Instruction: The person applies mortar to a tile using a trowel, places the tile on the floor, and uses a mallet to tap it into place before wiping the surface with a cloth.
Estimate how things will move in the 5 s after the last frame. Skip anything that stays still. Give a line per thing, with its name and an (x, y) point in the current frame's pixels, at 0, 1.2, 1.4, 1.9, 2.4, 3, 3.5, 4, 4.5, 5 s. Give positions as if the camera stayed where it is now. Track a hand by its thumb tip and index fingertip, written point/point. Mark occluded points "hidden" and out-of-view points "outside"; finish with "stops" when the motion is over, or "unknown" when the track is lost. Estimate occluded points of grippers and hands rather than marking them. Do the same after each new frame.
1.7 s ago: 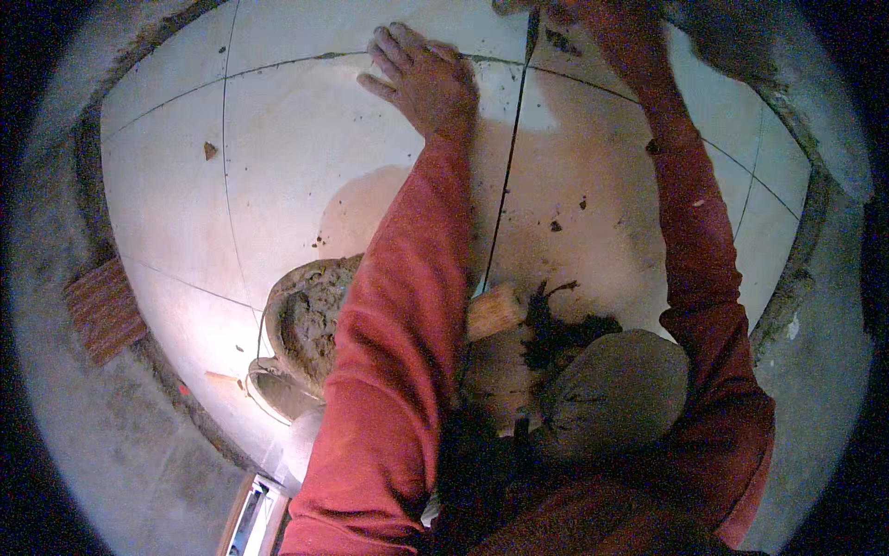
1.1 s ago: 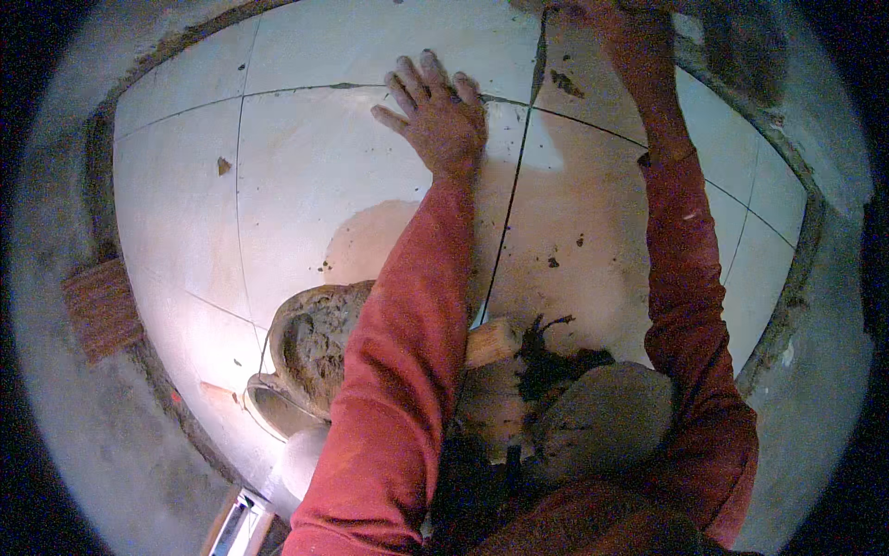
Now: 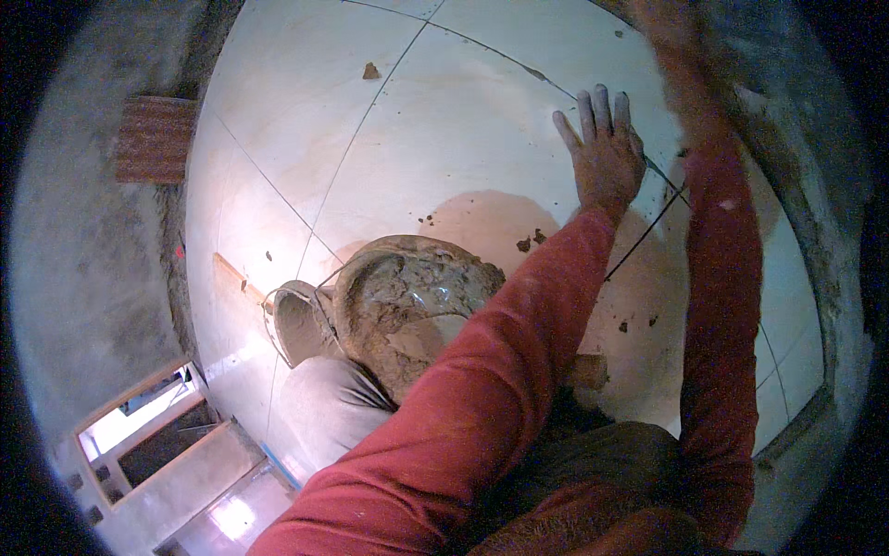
rubber mallet with wooden handle: hidden (578, 8) (587, 7) hidden hidden (754, 343) (655, 427) (670, 445) stops
dark ragged cloth: (581, 414) (581, 414) (581, 414) (581, 414) (581, 414) (581, 414) (581, 414) (604, 445) (630, 368) (630, 430)
left hand: (627, 138)/(609, 99) (617, 135)/(602, 101) (620, 137)/(605, 101) (617, 137)/(602, 102) (616, 136)/(603, 102) (617, 134)/(606, 100) (533, 98)/(528, 87) (467, 159)/(453, 126) (438, 187)/(444, 120) (468, 159)/(462, 111)
right hand: outside (584, 27)/(591, 11) (605, 37)/(609, 15) (662, 44)/(658, 27) (703, 95)/(710, 104) (715, 342)/(724, 341) (603, 449)/(609, 446) (693, 381)/(696, 368) (657, 270)/(678, 254) (663, 386)/(693, 377)

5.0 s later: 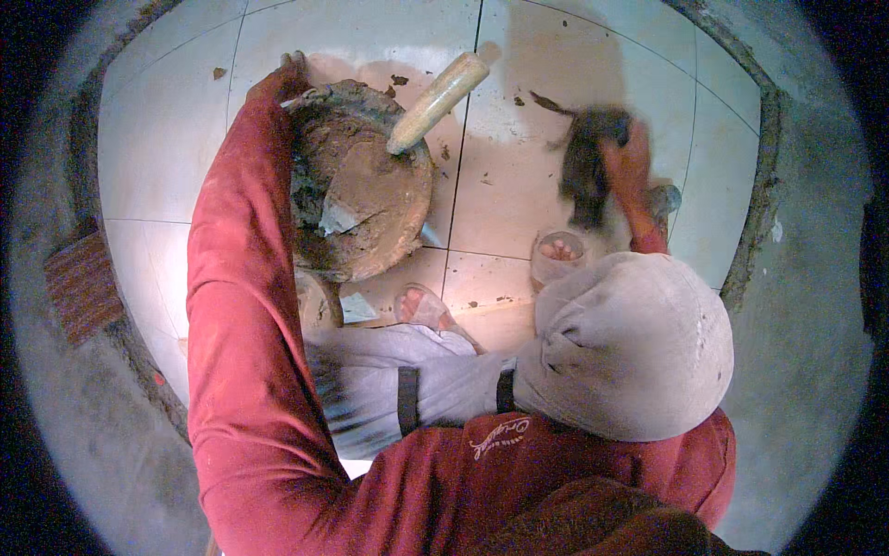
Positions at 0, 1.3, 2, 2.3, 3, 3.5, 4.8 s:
dark ragged cloth: (590, 156) (582, 1) (288, 15) (238, 28) (251, 25) outside outside
left hand: (321, 88)/(299, 61) (305, 114)/(292, 68) (304, 106)/(304, 74) (310, 103)/(310, 68) (305, 109)/(301, 74) (303, 103)/(301, 70) (297, 111)/(295, 78)
right hand: (602, 136)/(621, 111) (588, 4)/outside (284, 28)/(269, 9) (234, 24)/(216, 21) (242, 27)/(228, 26) outside outside

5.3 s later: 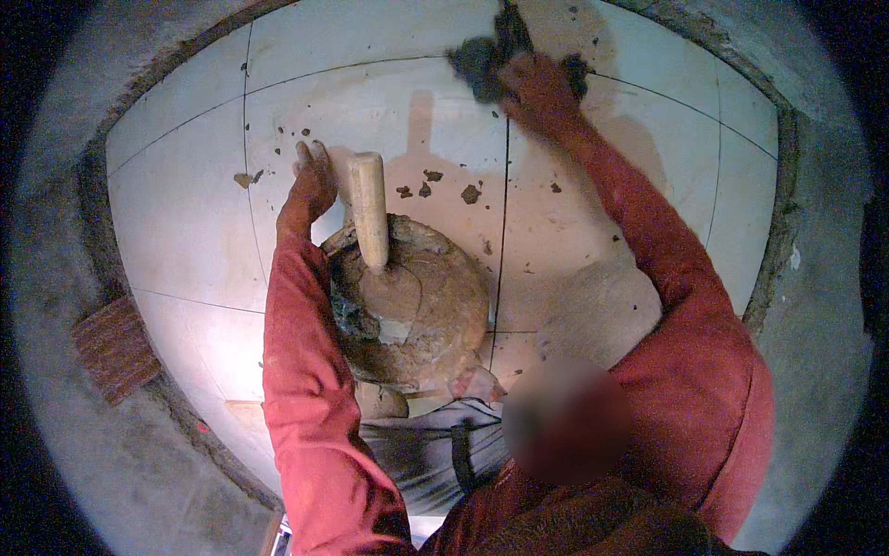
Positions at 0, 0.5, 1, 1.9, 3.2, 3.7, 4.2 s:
rubber mallet with wooden handle: hidden (687, 266) (678, 271) (687, 275) (649, 124) (388, 38) (526, 10)
dark ragged cloth: (503, 64) (550, 271) stops
left hand: (329, 174)/(325, 150) (325, 102)/(326, 97) (560, 37)/(531, 3) (474, 44)/(439, 23) (319, 76)/(302, 69) (310, 83)/(309, 68) (288, 86)/(295, 69)
right hand: (511, 103)/(511, 78) (685, 282)/(692, 263) (668, 300)/(677, 285) (676, 292)/(685, 275) (653, 191)/(652, 173) (458, 84)/(471, 79) (525, 57)/(526, 42)

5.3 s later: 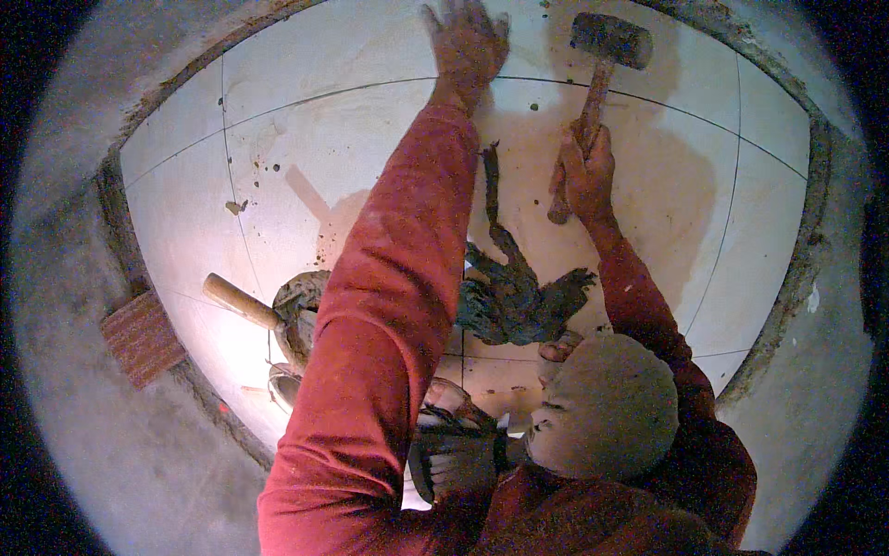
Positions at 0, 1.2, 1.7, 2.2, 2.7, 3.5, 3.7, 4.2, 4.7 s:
rubber mallet with wooden handle: (601, 76) (595, 75) (592, 82) (588, 80) (590, 75) (599, 73) (595, 73) (592, 78) (584, 70)
left hand: (503, 23)/outside (515, 112)/(482, 77) (522, 112)/(497, 74) (548, 120)/(536, 82) (479, 83)/(455, 53) (481, 6)/outside (481, 14)/outside (474, 64)/(440, 39) (523, 224)/(504, 188)
right hand: (565, 132)/(571, 130) (556, 128)/(565, 122) (557, 128)/(564, 124) (555, 126)/(563, 124) (557, 127)/(565, 123) (573, 139)/(584, 128) (574, 137)/(582, 128) (554, 144)/(565, 136) (549, 122)/(559, 115)

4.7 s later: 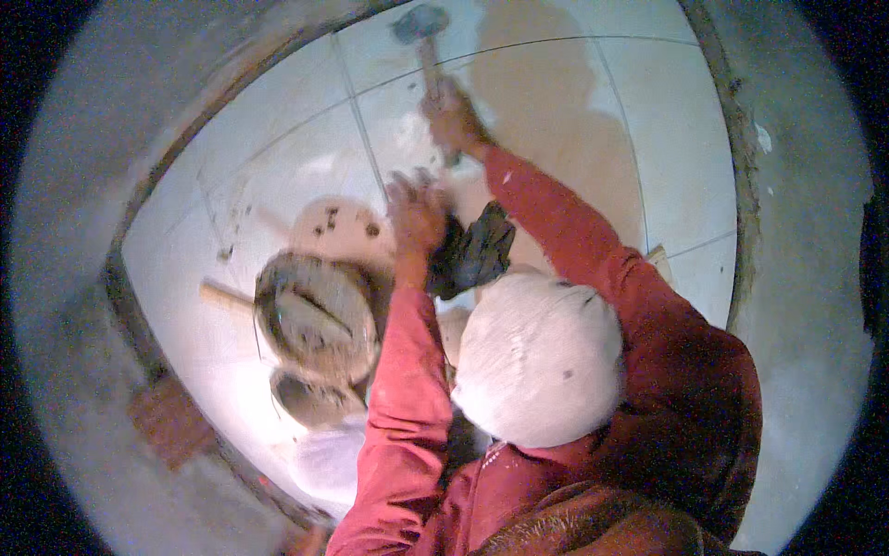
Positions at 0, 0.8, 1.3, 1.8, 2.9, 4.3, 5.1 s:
rubber mallet with wooden handle: (426, 56) (502, 175) stops
dark ragged cloth: (475, 253) (456, 258) (461, 248) (459, 256) (448, 267) (447, 267) (440, 269)
trowel with wooden handle: (275, 311) (275, 311) (305, 283) (331, 247) (433, 52) (434, 43) (436, 85)
left hand: (441, 193)/(418, 172) (505, 235)/(480, 206) (513, 228)/(483, 201) (505, 230)/(479, 204) (489, 242)/(471, 227) stops
right hand: (423, 105)/(432, 98) (399, 154)/(366, 147) (248, 262)/(235, 275) (372, 201)/(342, 198) (448, 37)/(463, 25) (445, 23)/(463, 16) (462, 94)/(472, 93)

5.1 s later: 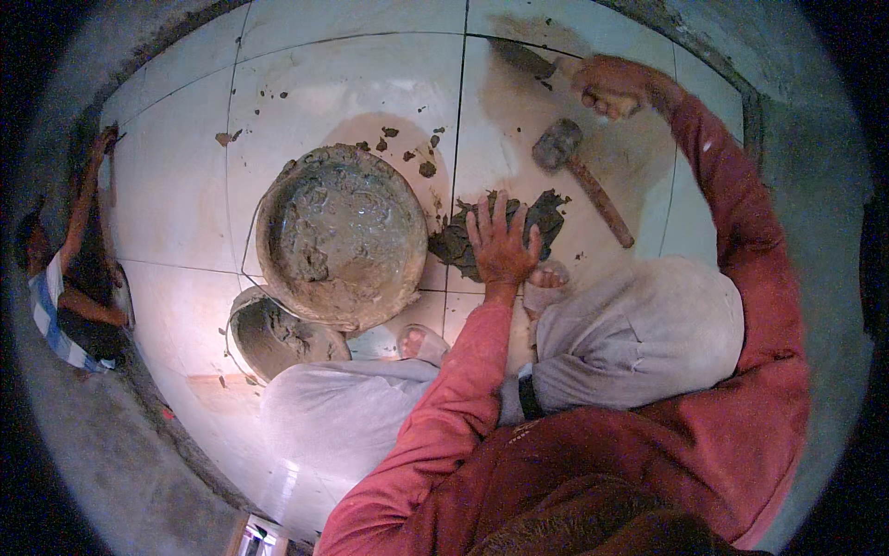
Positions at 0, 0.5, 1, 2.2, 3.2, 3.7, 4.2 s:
dark ragged cloth: (496, 235) (498, 235) (520, 234) stops
trowel with wooden handle: (542, 65) (523, 80) (511, 72) (546, 87) (359, 126) hidden hidden
cut white floor tile: (576, 28) (582, 30) (599, 29) (600, 24) (636, 48) (664, 55) (675, 68)
left hand: (533, 227)/(522, 207) (531, 227)/(519, 206) (524, 225)/(517, 206) (498, 30)/(493, 23) (629, 13)/(619, 5) outside outside
right hand: (573, 85)/(576, 90) (533, 127)/(540, 124) (501, 111)/(502, 102) (559, 136)/(556, 127) (493, 111)/(475, 79) (436, 217)/(413, 196) (409, 256)/(395, 238)

